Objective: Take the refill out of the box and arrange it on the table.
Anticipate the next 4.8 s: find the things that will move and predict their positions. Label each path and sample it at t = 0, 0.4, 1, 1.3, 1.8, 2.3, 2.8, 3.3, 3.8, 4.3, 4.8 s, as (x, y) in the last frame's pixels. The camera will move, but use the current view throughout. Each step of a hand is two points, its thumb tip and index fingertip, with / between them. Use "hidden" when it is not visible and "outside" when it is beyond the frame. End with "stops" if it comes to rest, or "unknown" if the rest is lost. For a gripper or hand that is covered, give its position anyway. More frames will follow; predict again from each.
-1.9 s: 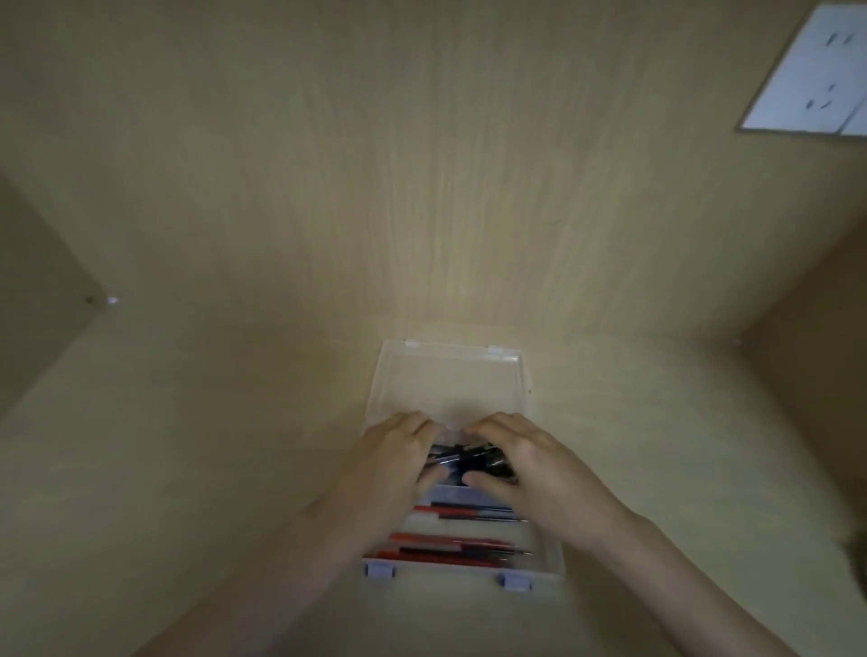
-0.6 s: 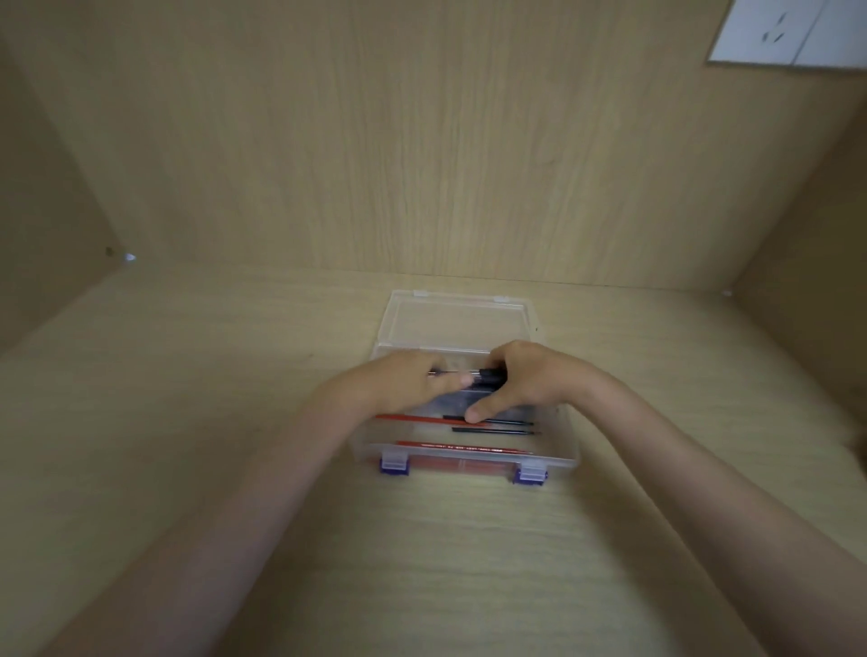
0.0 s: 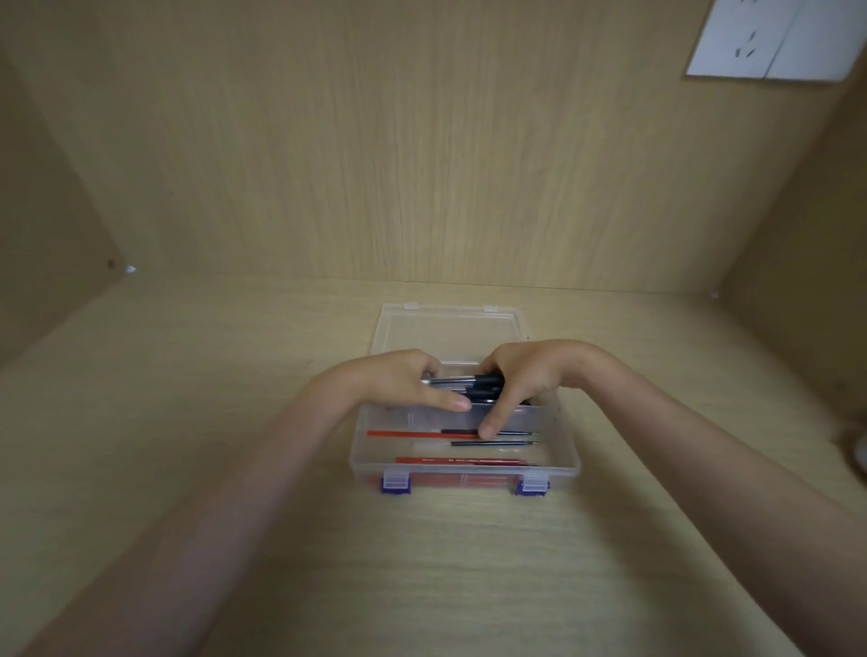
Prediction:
bunch of black pens: (458, 387) (467, 353) (471, 506) (467, 487) (472, 509) (477, 524) (454, 519) (481, 518) stops
black-grip gel pen: hidden hidden hidden hidden hidden hidden hidden (474, 535) (495, 444) (475, 452) (478, 442)
pen cap with black clip: hidden hidden hidden hidden hidden hidden hidden (537, 544) (530, 436) (517, 444) (593, 469)
left hand: (472, 404)/(449, 400) (473, 377)/(448, 356) (471, 520)/(464, 478) (479, 508)/(460, 436) (457, 521)/(466, 458) (451, 494)/(455, 431) (427, 432)/(434, 400) (448, 447)/(468, 418) (532, 450)/(529, 420) (514, 452)/(498, 441) (502, 444)/(500, 421)
right hand: (477, 436)/(473, 408) (487, 390)/(493, 364) (475, 538)/(487, 484) (474, 521)/(480, 433) (500, 544)/(490, 466) (545, 521)/(532, 428) (494, 555)/(481, 452) (535, 569)/(540, 531) (539, 417)/(538, 422) (512, 441)/(520, 447) (573, 474)/(581, 468)

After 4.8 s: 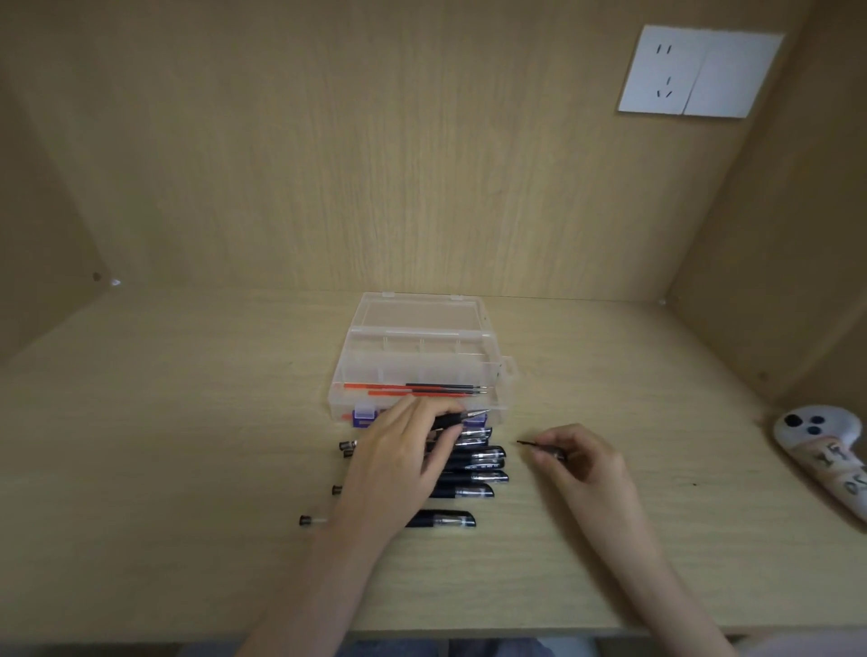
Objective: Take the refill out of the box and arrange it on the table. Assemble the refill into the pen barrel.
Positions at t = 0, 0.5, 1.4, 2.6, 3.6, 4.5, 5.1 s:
pen cap with black clip: (546, 448) hidden hidden (517, 452) stops
metal pen tip cone: (477, 413) (472, 428) (485, 429) (622, 358) (514, 472) (512, 465) (512, 465)
black ink refill: hidden hidden hidden (552, 384) (511, 422) stops
left hand: (461, 421)/(460, 404) (460, 431)/(464, 411) (466, 436)/(452, 419) (448, 422)/(438, 415) (442, 418)/(436, 408) stops
right hand: (529, 454)/(534, 447) (470, 428)/(464, 426) (473, 441)/(471, 424) (607, 349)/(606, 349) (501, 488)/(502, 468) (439, 387)/(455, 408) (438, 392)/(452, 408)

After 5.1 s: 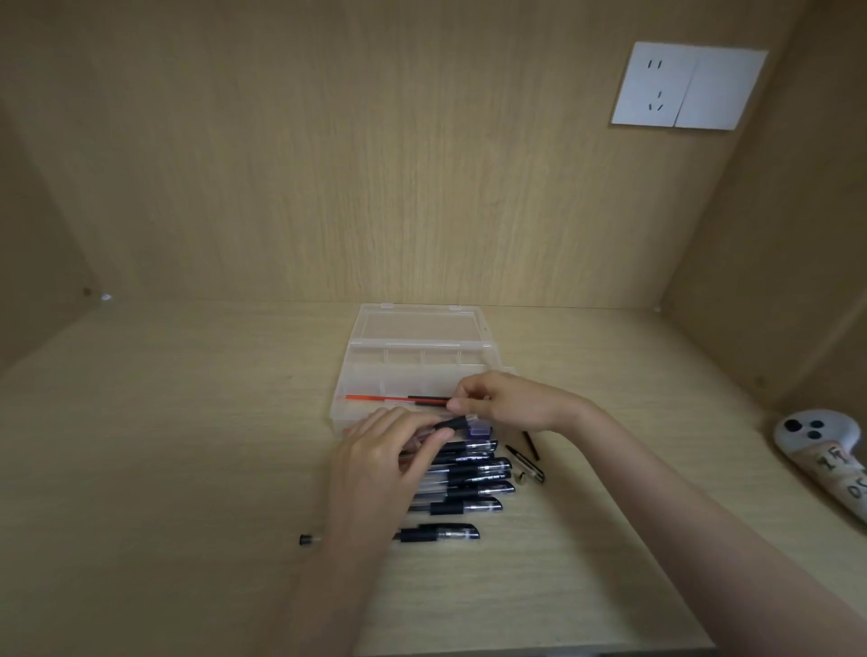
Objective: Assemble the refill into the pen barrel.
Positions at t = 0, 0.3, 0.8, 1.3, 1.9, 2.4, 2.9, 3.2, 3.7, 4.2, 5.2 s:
black-grip gel pen: (439, 427) (437, 424) (417, 413) (419, 412) (422, 414) (423, 414) (428, 418) (430, 421) (434, 425) (436, 426) (441, 431)
metal pen tip cone: (520, 477) (520, 477) (520, 477) (520, 477) (520, 477) (520, 477) (520, 477) (520, 477) (534, 421) (497, 410) (486, 424)
red ink refill: (425, 404) (418, 400) (484, 381) (505, 382) (510, 384) (509, 386) (467, 408) (427, 424) (426, 428) (428, 430) (433, 436)
left hand: (451, 430)/(447, 419) (447, 427)/(445, 416) (427, 417)/(425, 408) (430, 417)/(427, 408) (432, 420)/(429, 408) (434, 419)/(430, 407) (442, 425)/(434, 411) (443, 427)/(436, 414) (450, 431)/(442, 418) (450, 432)/(442, 421) (456, 438)/(447, 425)
right hand: (441, 404)/(456, 420) (454, 400)/(457, 396) (534, 365)/(526, 359) (551, 367)/(550, 365) (556, 367)/(552, 363) (555, 371)/(550, 369) (499, 418)/(490, 397) (519, 465)/(514, 448) (527, 430)/(528, 420) (492, 416)/(491, 406) (484, 399)/(483, 436)

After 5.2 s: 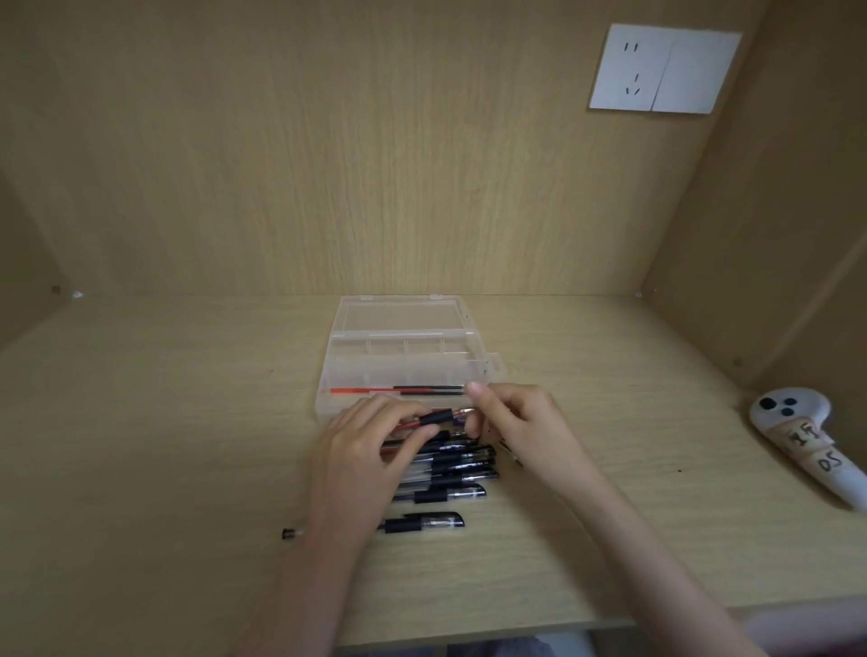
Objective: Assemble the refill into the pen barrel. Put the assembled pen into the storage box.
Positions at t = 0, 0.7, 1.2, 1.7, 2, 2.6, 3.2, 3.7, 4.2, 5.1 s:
black-grip gel pen: (423, 420) (424, 420) (418, 412) (423, 416) (424, 418) (429, 434) (409, 327) (417, 378) stops
pen cap with black clip: (512, 455) (512, 455) (512, 455) (517, 406) (492, 403) (469, 431) (451, 322) (459, 376) stops
black-grip gel pen: hidden hidden hidden hidden hidden hidden hidden hidden (412, 483) (443, 442)
left hand: (438, 426)/(428, 414) (438, 428)/(432, 415) (428, 418)/(423, 404) (428, 422)/(428, 404) (432, 424)/(431, 407) (434, 434)/(436, 430) (415, 329)/(423, 321) (427, 339)/(439, 335) (446, 499)/(446, 479) (469, 441)/(464, 427)
right hand: (465, 386)/(464, 423) (456, 409)/(460, 422) (505, 411)/(509, 414) (513, 416)/(516, 408) (488, 414)/(492, 399) (462, 441)/(466, 429) (469, 424)/(458, 435) (471, 424)/(459, 439) (474, 423)/(465, 440) (460, 436)/(449, 443)

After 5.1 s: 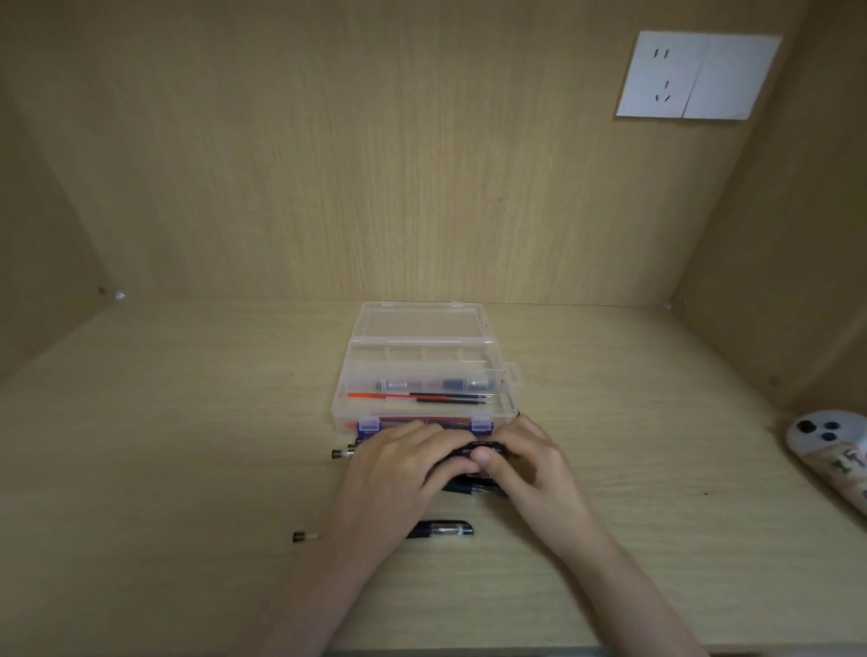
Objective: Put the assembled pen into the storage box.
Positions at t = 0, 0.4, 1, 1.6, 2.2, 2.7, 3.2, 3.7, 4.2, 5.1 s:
black-grip gel pen: (455, 451) (455, 455) (457, 458) (434, 440) (451, 458) (441, 457) (444, 462) (449, 460) (446, 461) (435, 444)
pen cap with black clip: (488, 447) (478, 453) (478, 454) (530, 463) hidden hidden hidden hidden hidden (509, 474)
metal pen tip cone: hidden hidden hidden (473, 441) (481, 460) (488, 456) (487, 457) (482, 460) (484, 461) (523, 449)
left hand: (481, 452)/(476, 437) (476, 457)/(470, 445) (480, 456)/(464, 458) (454, 442)/(453, 426) (469, 460)/(470, 445) (466, 461)/(457, 446) (469, 470)/(461, 451) (466, 463)/(464, 451) (467, 466)/(464, 449) (450, 446)/(445, 438)
right hand: (472, 446)/(461, 453) (479, 441)/(472, 463) (479, 439)/(469, 452) (531, 468)/(534, 460) (479, 462)/(473, 458) (476, 467)/(477, 454) (478, 467)/(479, 449) (480, 457)/(478, 448) (479, 466)/(476, 455) (516, 457)/(514, 449)

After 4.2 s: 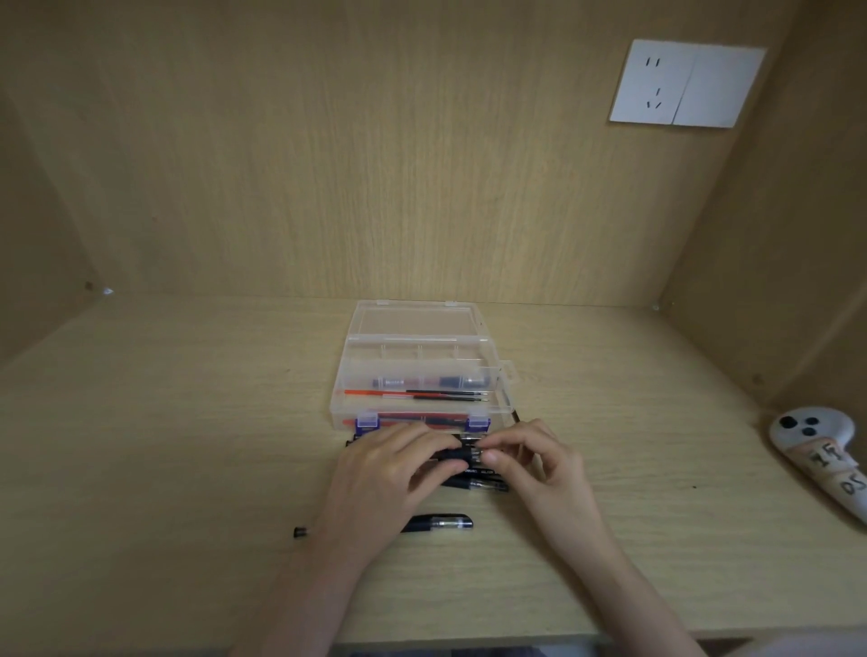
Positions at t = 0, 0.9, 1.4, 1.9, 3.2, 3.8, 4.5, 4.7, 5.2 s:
black-grip gel pen: (446, 455) (436, 439) (440, 444) (440, 440) (436, 436) (435, 437) (419, 423) stops
metal pen tip cone: (484, 455) (521, 443) (510, 469) (512, 494) stops
black ink refill: hidden (476, 432) (480, 438) (485, 432) hidden (578, 467) stops
red ink refill: hidden hidden hidden hidden (421, 405) (429, 412) (459, 376) (497, 374) (500, 383)
left hand: (467, 460)/(463, 444) (451, 440)/(445, 433) (456, 446)/(450, 436) (453, 443)/(448, 432) (447, 438)/(442, 430) (447, 436)/(441, 431) (430, 426)/(430, 417) stops
right hand: (478, 460)/(475, 449) (514, 452)/(512, 444) (506, 471)/(500, 455) (495, 434)/(486, 429) (445, 387)/(451, 405) (441, 397)/(465, 419) (498, 351)/(489, 347) (551, 336)/(530, 341) (553, 347)/(529, 353)

